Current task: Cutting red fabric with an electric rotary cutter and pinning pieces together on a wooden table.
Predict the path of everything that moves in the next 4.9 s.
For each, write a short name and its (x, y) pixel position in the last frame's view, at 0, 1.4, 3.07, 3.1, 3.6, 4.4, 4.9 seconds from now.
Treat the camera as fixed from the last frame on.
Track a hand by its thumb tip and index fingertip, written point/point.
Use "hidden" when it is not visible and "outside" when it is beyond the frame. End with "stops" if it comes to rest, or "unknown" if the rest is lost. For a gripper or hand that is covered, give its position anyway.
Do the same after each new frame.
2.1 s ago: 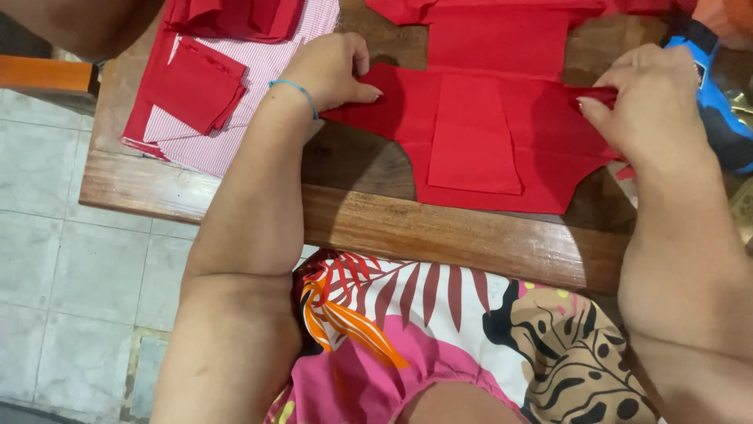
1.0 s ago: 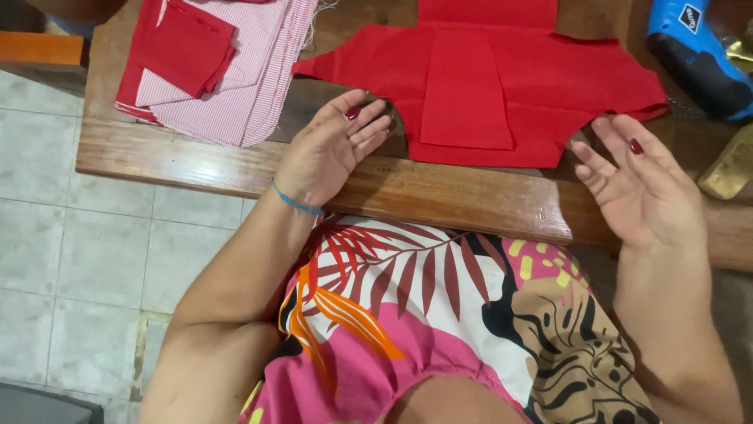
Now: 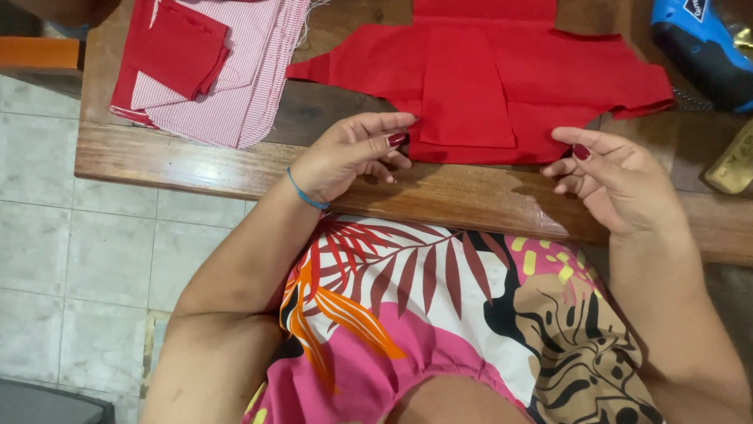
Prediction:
large red fabric cutout: (485, 59) (477, 87) (490, 86) (490, 87) (498, 90) (486, 94) (486, 94)
small red trapezoid fabric piece: (466, 91) (459, 120) (457, 119) (456, 120) (453, 126) (465, 125) (465, 125)
left hand: (393, 143)/(411, 120) (389, 181)/(406, 161) (485, 63)/(504, 40) (486, 62)/(504, 40) (486, 67)/(506, 36) (456, 167)/(479, 144) (450, 170)/(472, 144)
right hand: (574, 158)/(558, 133) (570, 182)/(552, 166) (453, 169)/(453, 157) (454, 169)/(454, 158) (459, 180)/(451, 174) (482, 193)/(466, 180) (510, 189)/(494, 181)

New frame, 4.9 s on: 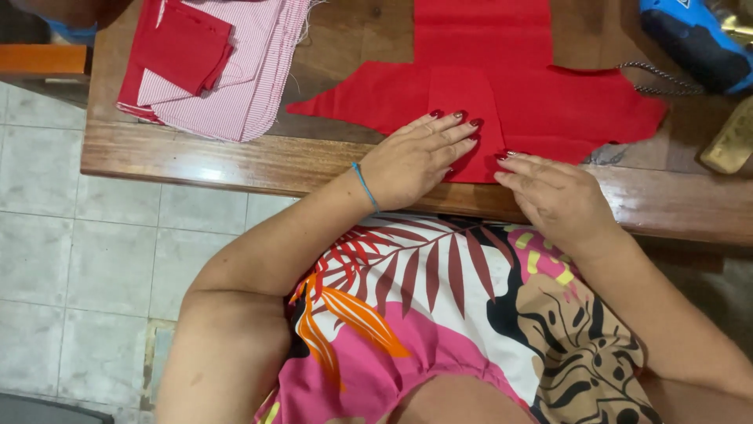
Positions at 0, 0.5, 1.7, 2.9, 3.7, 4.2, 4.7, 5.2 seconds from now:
left hand: (453, 166)/(475, 140) (454, 180)/(477, 147) (455, 170)/(479, 143) (440, 184)/(447, 178) (438, 208)/(450, 182) (430, 195)/(443, 183) stops
right hand: (513, 184)/(497, 176) (515, 185)/(508, 181) (506, 180)/(505, 167) (504, 180)/(502, 171) (454, 141)/(437, 110) (450, 142)/(434, 104) (449, 145)/(437, 100) (445, 148)/(437, 99)

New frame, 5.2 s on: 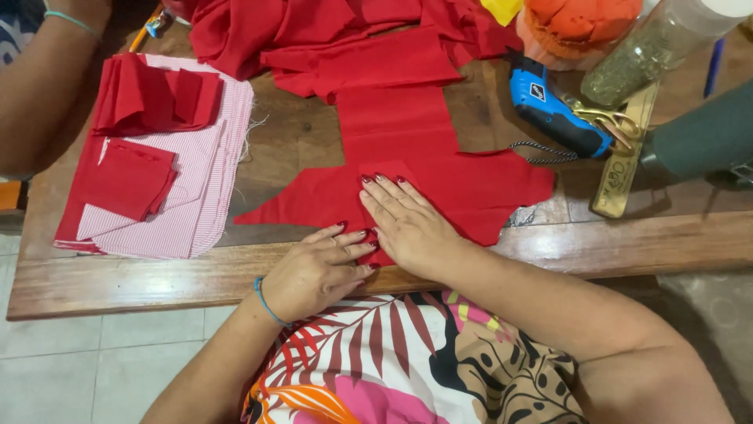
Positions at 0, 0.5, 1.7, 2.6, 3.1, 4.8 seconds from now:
left hand: (365, 280)/(373, 272) (332, 177)/(323, 159) (384, 170)/(358, 154) (389, 174)/(374, 160) (387, 172)/(374, 158) (392, 172)/(365, 161)
right hand: (377, 234)/(361, 195) (373, 240)/(364, 196) (364, 240)/(356, 194) stops

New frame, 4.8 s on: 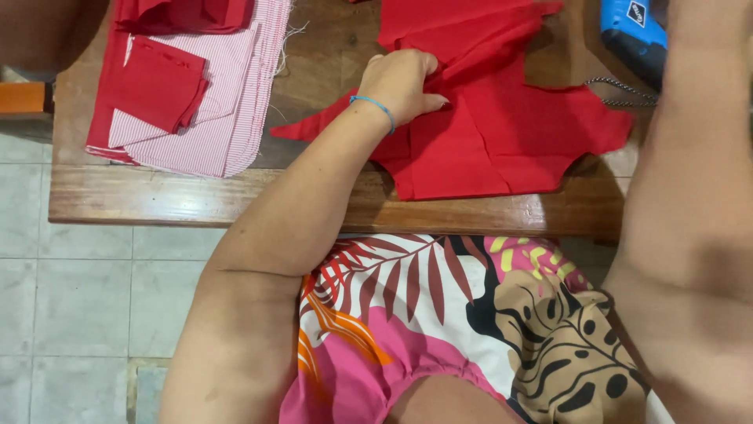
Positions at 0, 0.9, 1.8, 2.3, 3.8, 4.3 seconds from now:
left hand: (443, 102)/(415, 87) (438, 90)/(416, 81) (437, 86)/(421, 84) (443, 87)/(425, 80) (411, 88)/(413, 11) (466, 175)/(458, 104)

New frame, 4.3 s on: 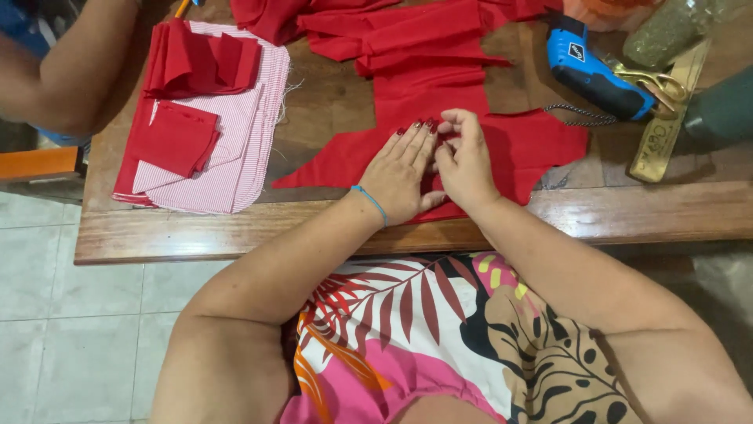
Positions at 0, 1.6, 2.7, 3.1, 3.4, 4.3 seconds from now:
large red fabric cutout: (435, 135) (435, 135) (430, 145) (438, 161) (438, 170) (433, 166)
small red trapezoid fabric piece: (428, 174) (428, 174) (430, 169) (428, 184) (426, 192) (420, 189)
sewing pin: hidden hidden (452, 188) (450, 214) (447, 222) (444, 226)
left hand: (445, 197)/(432, 136) (449, 217)/(435, 142) (434, 216)/(439, 175) (429, 243)/(439, 222) (435, 243)/(439, 228) (437, 238)/(439, 222)
right hand: (446, 150)/(447, 118) outside (462, 188)/(458, 190) (464, 212)/(456, 206) (461, 221)/(452, 215) (456, 224)/(453, 221)

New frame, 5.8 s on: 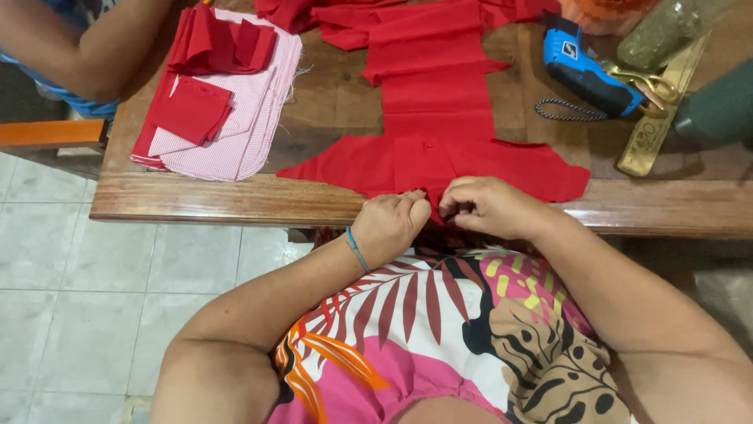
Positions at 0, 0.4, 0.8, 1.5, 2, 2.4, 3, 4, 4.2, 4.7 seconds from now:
large red fabric cutout: (439, 153) (439, 153) (439, 151) (441, 153) (440, 149) (440, 149) (440, 149) (424, 107) (422, 99) (422, 99)
small red trapezoid fabric piece: (425, 177) (425, 176) (423, 173) (426, 176) (428, 174) (428, 174) (428, 174) (429, 145) (427, 137) (427, 137)
sewing pin: (428, 146) (428, 146) (428, 146) (428, 146) (428, 146) (428, 146) (428, 146) (409, 105) stops
sewing pin: (439, 211) (441, 211) (440, 207) hidden hidden hidden hidden (455, 170) (452, 161) hidden
left hand: (422, 207)/(418, 206) (416, 195)/(413, 200) (419, 196)/(414, 199) (427, 217)/(436, 202) (428, 224)/(443, 206) (420, 234)/(440, 210) (410, 215)/(437, 193) (384, 61)/(375, 55) (443, 139)/(452, 136) (443, 175)/(467, 166)
right hand: (455, 220)/(446, 213) (449, 215)/(443, 207) (446, 209)/(444, 205) (451, 228)/(452, 203) (474, 222)/(456, 213) (487, 229)/(465, 218) (493, 229)/(467, 218) (506, 163)/(479, 156) (511, 156)/(495, 157) (593, 109)/(608, 86)

